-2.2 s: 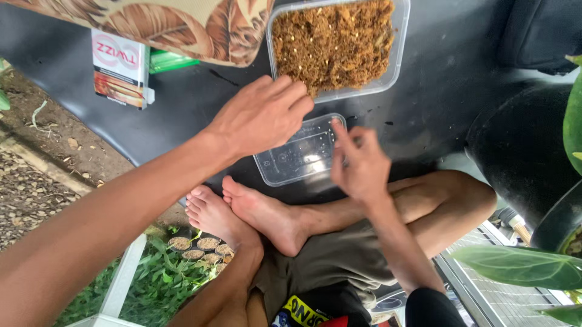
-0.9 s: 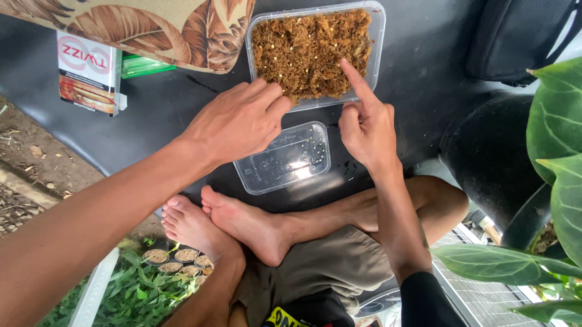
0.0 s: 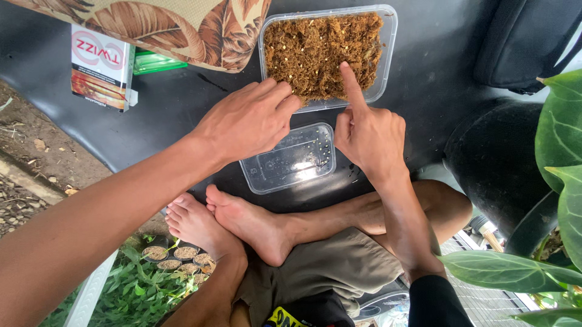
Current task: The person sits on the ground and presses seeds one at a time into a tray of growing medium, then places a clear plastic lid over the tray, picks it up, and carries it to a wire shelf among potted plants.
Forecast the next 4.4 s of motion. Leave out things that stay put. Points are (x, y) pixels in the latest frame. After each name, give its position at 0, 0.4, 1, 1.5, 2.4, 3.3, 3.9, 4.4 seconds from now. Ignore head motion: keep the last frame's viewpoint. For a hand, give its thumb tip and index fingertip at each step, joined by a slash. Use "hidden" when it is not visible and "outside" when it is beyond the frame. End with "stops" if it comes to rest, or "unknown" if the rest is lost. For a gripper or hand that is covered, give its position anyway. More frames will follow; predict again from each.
left hand: (284, 123)/(290, 107) (286, 121)/(291, 104) (288, 122)/(295, 107) (293, 124)/(298, 111) (293, 129)/(298, 116) (301, 127)/(303, 115) stops
right hand: (350, 113)/(348, 62) (345, 155)/(335, 125) (328, 176)/(317, 145) (333, 178)/(328, 148) (378, 109)/(365, 76) (375, 114)/(367, 80) (367, 146)/(364, 122) (335, 174)/(327, 147)

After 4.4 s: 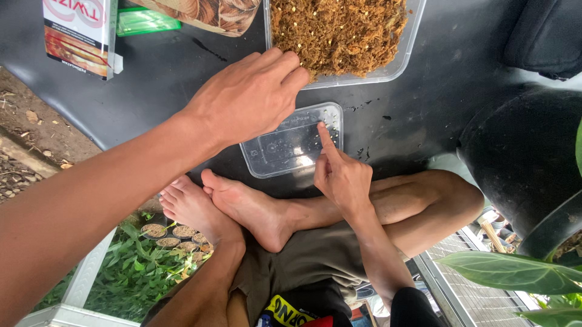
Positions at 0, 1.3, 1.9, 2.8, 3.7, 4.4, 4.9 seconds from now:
left hand: (290, 97)/(296, 81) (292, 102)/(297, 87) (295, 110)/(300, 88) (298, 102)/(301, 87) (299, 99)/(303, 85) (298, 103)/(303, 84) (300, 100)/(309, 81)
right hand: (328, 155)/(321, 124) (372, 113)/(376, 77) (372, 112)/(378, 82) (388, 97)/(378, 58) (392, 95)/(382, 56) (393, 117)/(386, 97) (338, 160)/(325, 137)

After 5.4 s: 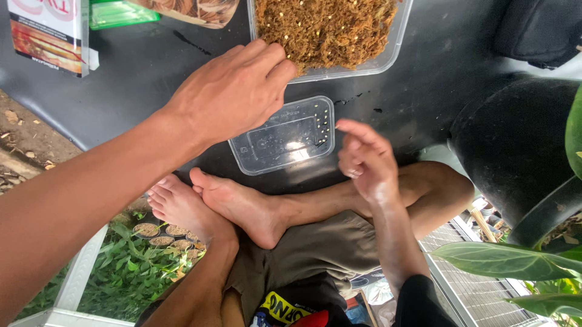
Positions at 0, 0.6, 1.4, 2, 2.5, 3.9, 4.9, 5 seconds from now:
small pale seed: hidden hidden hidden hidden hidden (322, 82) (291, 58) (289, 56)
left hand: (277, 94)/(285, 73) (278, 97)/(287, 71) (279, 95)/(285, 72) (277, 95)/(283, 74) (274, 92)/(279, 74) (263, 91)/(265, 78) (265, 96)/(257, 73) (268, 103)/(273, 60)
right hand: (355, 147)/(344, 123) (379, 82)/(376, 49) (383, 81)/(376, 46) (329, 135)/(322, 106) (324, 138)/(315, 104) (332, 114)/(330, 80) (322, 99)/(299, 49) (320, 97)/(298, 46)

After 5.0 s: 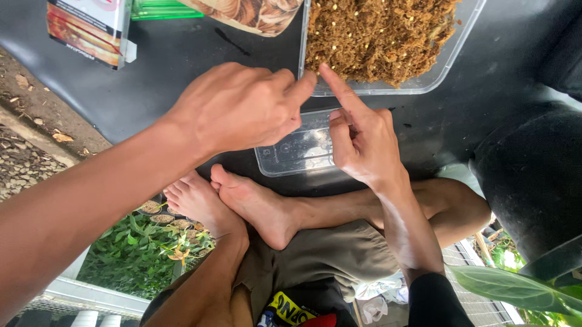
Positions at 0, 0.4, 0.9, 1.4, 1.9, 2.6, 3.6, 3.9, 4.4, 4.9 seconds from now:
small pale seed: hidden hidden hidden hidden hidden hidden hidden (343, 136) (341, 141) (338, 62)
left hand: (291, 119)/(302, 77) (294, 118)/(306, 73) (298, 113)/(308, 74) (300, 114)/(301, 82) (298, 110)/(305, 75) (292, 138)/(287, 124) (283, 141)/(291, 112) (282, 147)/(288, 120) (277, 190)/(278, 174) (207, 130)/(201, 104)
right hand: (344, 118)/(329, 65) (345, 117)/(334, 67) (343, 117)/(333, 67) (362, 124)/(347, 72) (383, 159)/(370, 124) (347, 164)/(345, 126) (349, 163)/(348, 128) (347, 165)/(349, 136) (360, 167)/(344, 138) (353, 114)/(342, 58)

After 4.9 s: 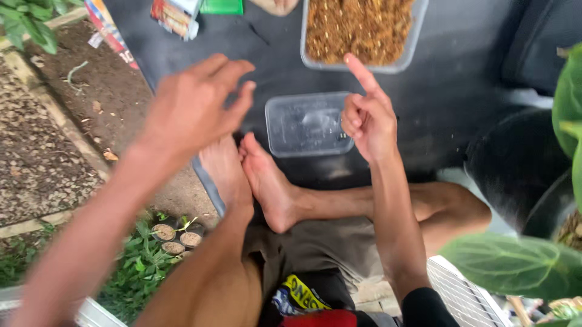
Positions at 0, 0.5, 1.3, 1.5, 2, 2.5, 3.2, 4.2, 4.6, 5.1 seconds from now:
left hand: (248, 86)/(247, 69) (301, 74)/(311, 35) (322, 65)/outside (329, 68)/(327, 10) (332, 65)/(324, 14) (332, 69)/(325, 15) (318, 74)/(314, 21) (298, 80)/(296, 23) (284, 96)/(276, 98) (280, 154)/(287, 144)
right hand: (359, 100)/(350, 60) (341, 86)/(341, 38) (346, 67)/(348, 18) (349, 70)/(349, 25) (348, 46)/(351, 17) (346, 17)/outside (350, 12)/outside (334, 12)/outside (366, 93)/(368, 83) (353, 158)/(352, 126)

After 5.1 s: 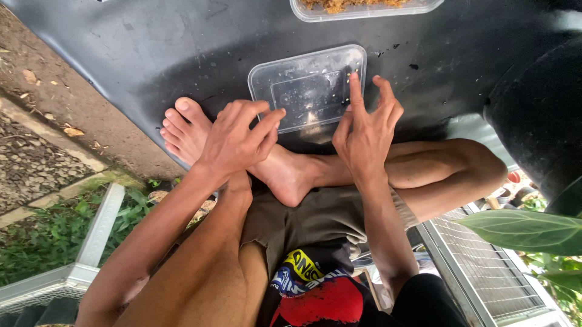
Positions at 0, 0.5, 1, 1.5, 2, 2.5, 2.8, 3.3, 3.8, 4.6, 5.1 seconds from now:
small pale seed: hidden hidden (368, 70) outside hidden hidden hidden hidden hidden hidden hidden
left hand: (273, 122)/(280, 112) (267, 116)/(274, 102) (262, 113)/(271, 95) (264, 114)/(273, 94) (270, 115)/(280, 95) (274, 113)/(282, 93) (272, 113)/(282, 93) (271, 111)/(280, 92) (271, 113)/(280, 95) (267, 111)/(277, 96) (276, 29)/outside
right hand: (355, 112)/(353, 76) (351, 112)/(348, 76) (395, 93)/(371, 66) (395, 31)/outside (375, 35)/outside (373, 33)/outside (371, 38)/outside (373, 42)/outside (371, 107)/(375, 64) (348, 129)/(348, 88) outside

